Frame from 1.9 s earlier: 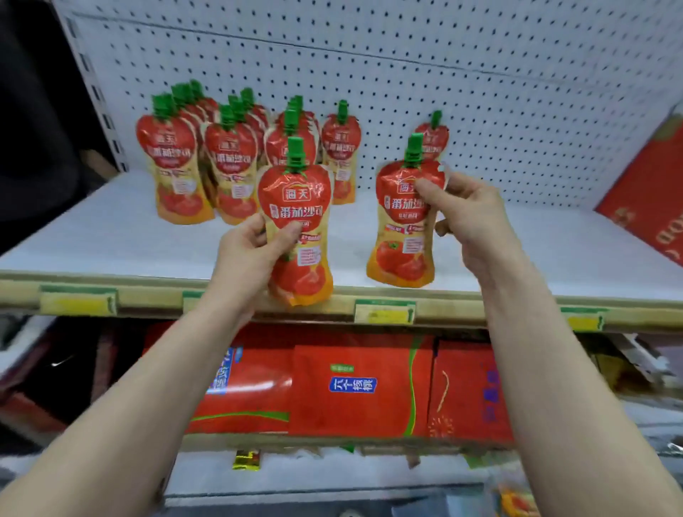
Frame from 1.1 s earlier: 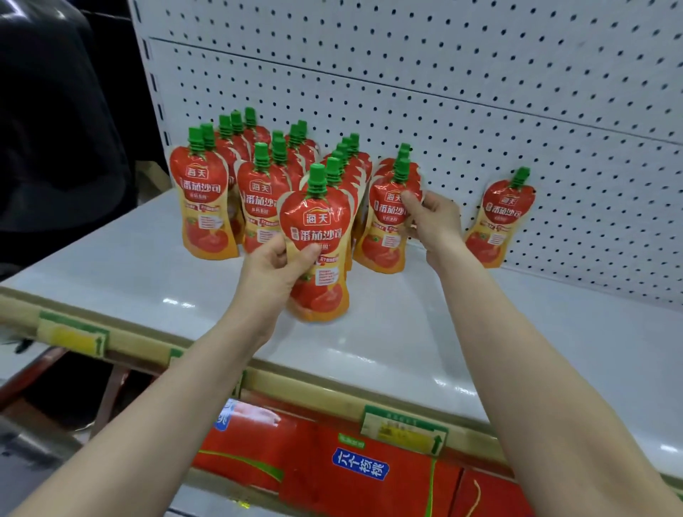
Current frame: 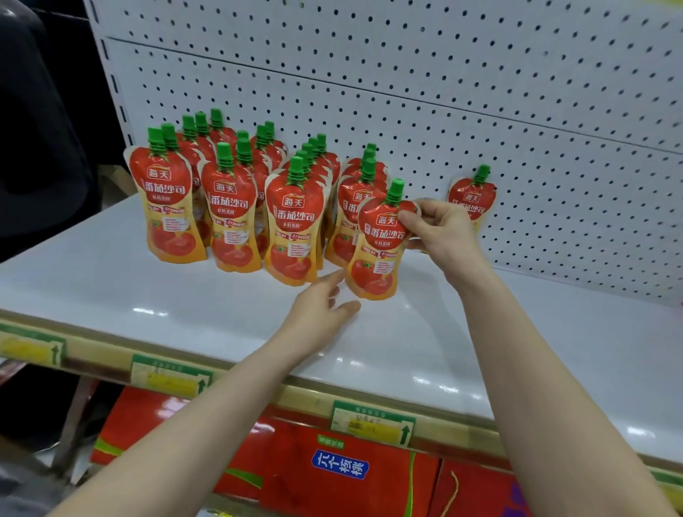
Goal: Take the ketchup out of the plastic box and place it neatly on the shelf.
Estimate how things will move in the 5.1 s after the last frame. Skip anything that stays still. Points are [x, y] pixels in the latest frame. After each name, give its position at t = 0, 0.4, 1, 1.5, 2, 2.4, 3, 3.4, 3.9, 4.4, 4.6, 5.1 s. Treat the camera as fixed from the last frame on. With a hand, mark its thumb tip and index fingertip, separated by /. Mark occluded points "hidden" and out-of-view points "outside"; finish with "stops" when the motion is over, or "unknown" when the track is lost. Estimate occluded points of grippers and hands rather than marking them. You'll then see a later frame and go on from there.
red ketchup pouch with green cap: [379, 245] [355, 232] [359, 227] stops
red ketchup pouch with green cap: hidden hidden hidden outside outside outside outside outside outside outside outside [388, 270]
red ketchup pouch with green cap: hidden hidden hidden hidden hidden hidden outside outside outside outside [369, 463] [274, 270]
left hand: [359, 297]/[347, 263] [354, 283]/[338, 250] [361, 298]/[363, 271] outside outside outside outside outside outside outside outside/[360, 485] [241, 274]/[227, 261]
right hand: [401, 212]/[396, 213] [377, 197]/[370, 196] [428, 271]/[424, 259] outside outside outside outside outside outside outside outside [391, 258]/[390, 250]

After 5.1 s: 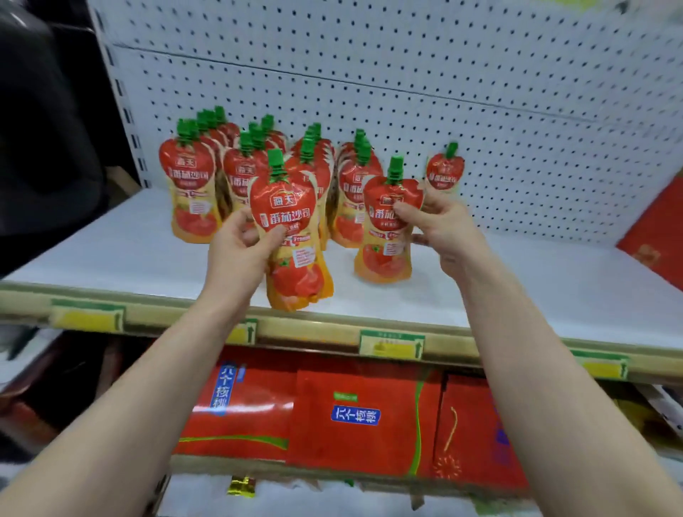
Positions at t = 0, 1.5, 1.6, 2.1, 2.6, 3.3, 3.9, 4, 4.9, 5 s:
red ketchup pouch with green cap: [388, 227] [350, 217] stops
red ketchup pouch with green cap: [290, 240] [424, 213] [416, 207] [388, 191] [388, 184] stops
left hand: [285, 226]/[277, 215] [426, 238]/[414, 218] [423, 239]/[406, 218] [404, 229]/[388, 208] [412, 228]/[398, 210] [586, 419]/[602, 415] outside outside outside outside
right hand: [396, 207]/[394, 202] [447, 181]/[445, 176] [438, 178]/[436, 175] [414, 160]/[411, 170] [430, 168]/[429, 159] outside/[669, 502] outside outside outside outside

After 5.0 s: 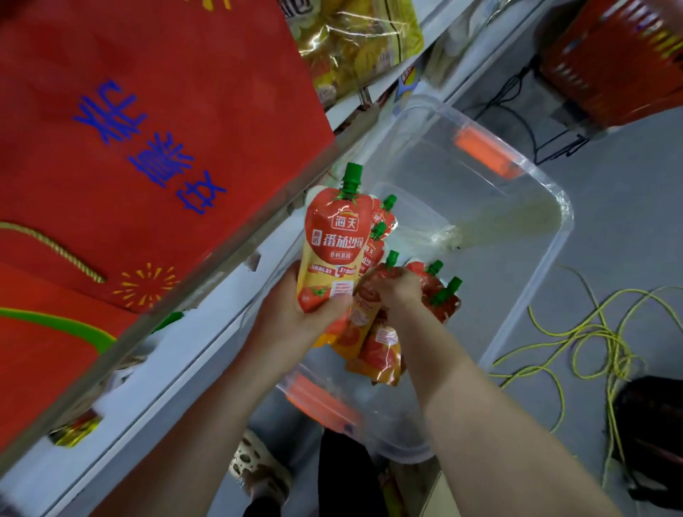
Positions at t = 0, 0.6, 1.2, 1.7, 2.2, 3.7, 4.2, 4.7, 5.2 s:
red ketchup pouch with green cap: [365, 307] [350, 470] hidden hidden hidden hidden hidden hidden hidden
red ketchup pouch with green cap: [333, 261] [186, 392] hidden hidden hidden hidden hidden hidden hidden
left hand: [350, 294]/[337, 265] outside/[125, 455] unknown
right hand: [369, 277]/[381, 274] [368, 343]/[388, 351] unknown

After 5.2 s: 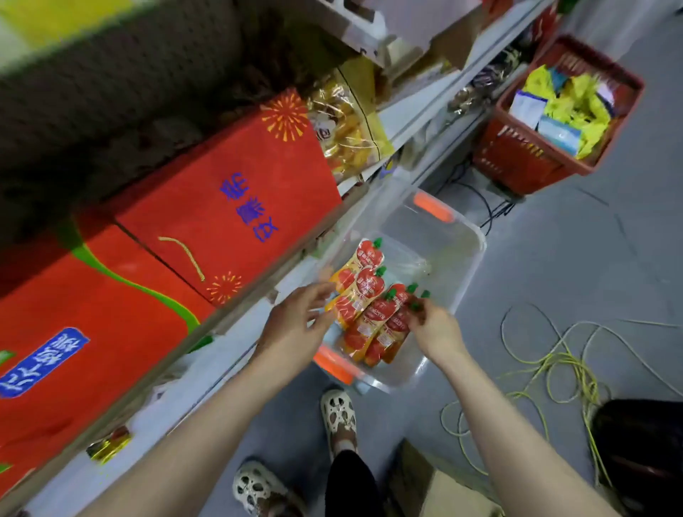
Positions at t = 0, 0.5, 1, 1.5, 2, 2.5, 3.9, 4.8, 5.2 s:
red ketchup pouch with green cap: [372, 320] [367, 324] [384, 290] [399, 279] [263, 357] hidden hidden hidden hidden
red ketchup pouch with green cap: [356, 296] [363, 289] [362, 296] [359, 284] [196, 348] hidden hidden hidden hidden
left hand: [332, 314]/[340, 288] [356, 303]/[347, 290] [352, 310]/[342, 295] [356, 297]/[352, 285] [210, 379]/[201, 335] unknown
right hand: [407, 310]/[409, 307] [384, 295]/[388, 296] [374, 279]/[396, 272] [392, 265]/[396, 261] [265, 293]/[273, 268] unknown

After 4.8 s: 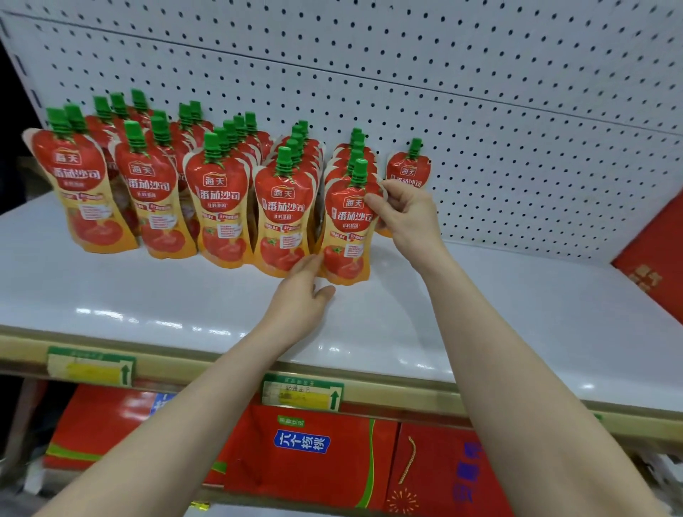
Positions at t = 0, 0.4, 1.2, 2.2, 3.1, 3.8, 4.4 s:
red ketchup pouch with green cap: hidden hidden outside outside outside outside [513, 485]
red ketchup pouch with green cap: outside outside outside outside outside outside [389, 457]
left hand: [333, 283]/[325, 250] [330, 282]/[325, 249] outside outside outside outside [403, 492]/[402, 442]
right hand: [369, 197]/[365, 193] [369, 198]/[368, 192] outside outside outside outside [502, 472]/[508, 435]

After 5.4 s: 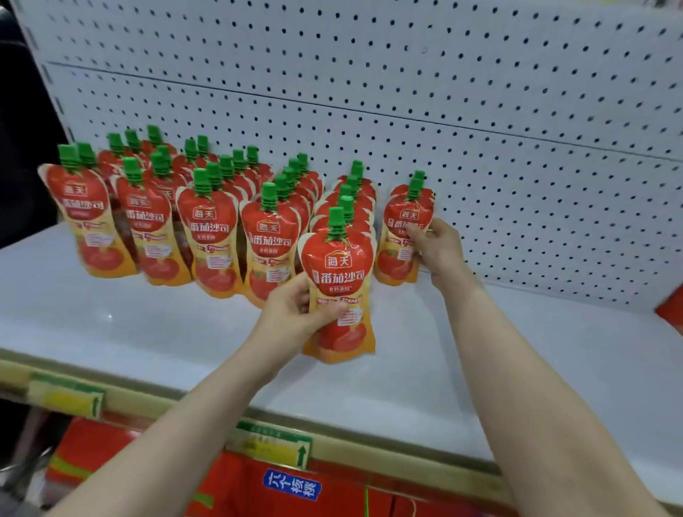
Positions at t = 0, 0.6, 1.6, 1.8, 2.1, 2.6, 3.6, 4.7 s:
red ketchup pouch with green cap: [402, 237] [425, 201] [425, 201] [425, 201] [425, 201] hidden hidden hidden
red ketchup pouch with green cap: [338, 293] [353, 312] [405, 245] [404, 244] [405, 248] [404, 248] hidden hidden
left hand: [346, 305]/[343, 281] [362, 320]/[360, 293] [417, 311]/[393, 271] [415, 312]/[390, 269] [417, 316]/[392, 272] [418, 323]/[408, 286] outside outside
right hand: [405, 225]/[408, 222] [425, 224]/[421, 236] [422, 227]/[420, 227] [420, 224]/[420, 224] [423, 226]/[423, 228] [453, 267]/[457, 257] outside outside

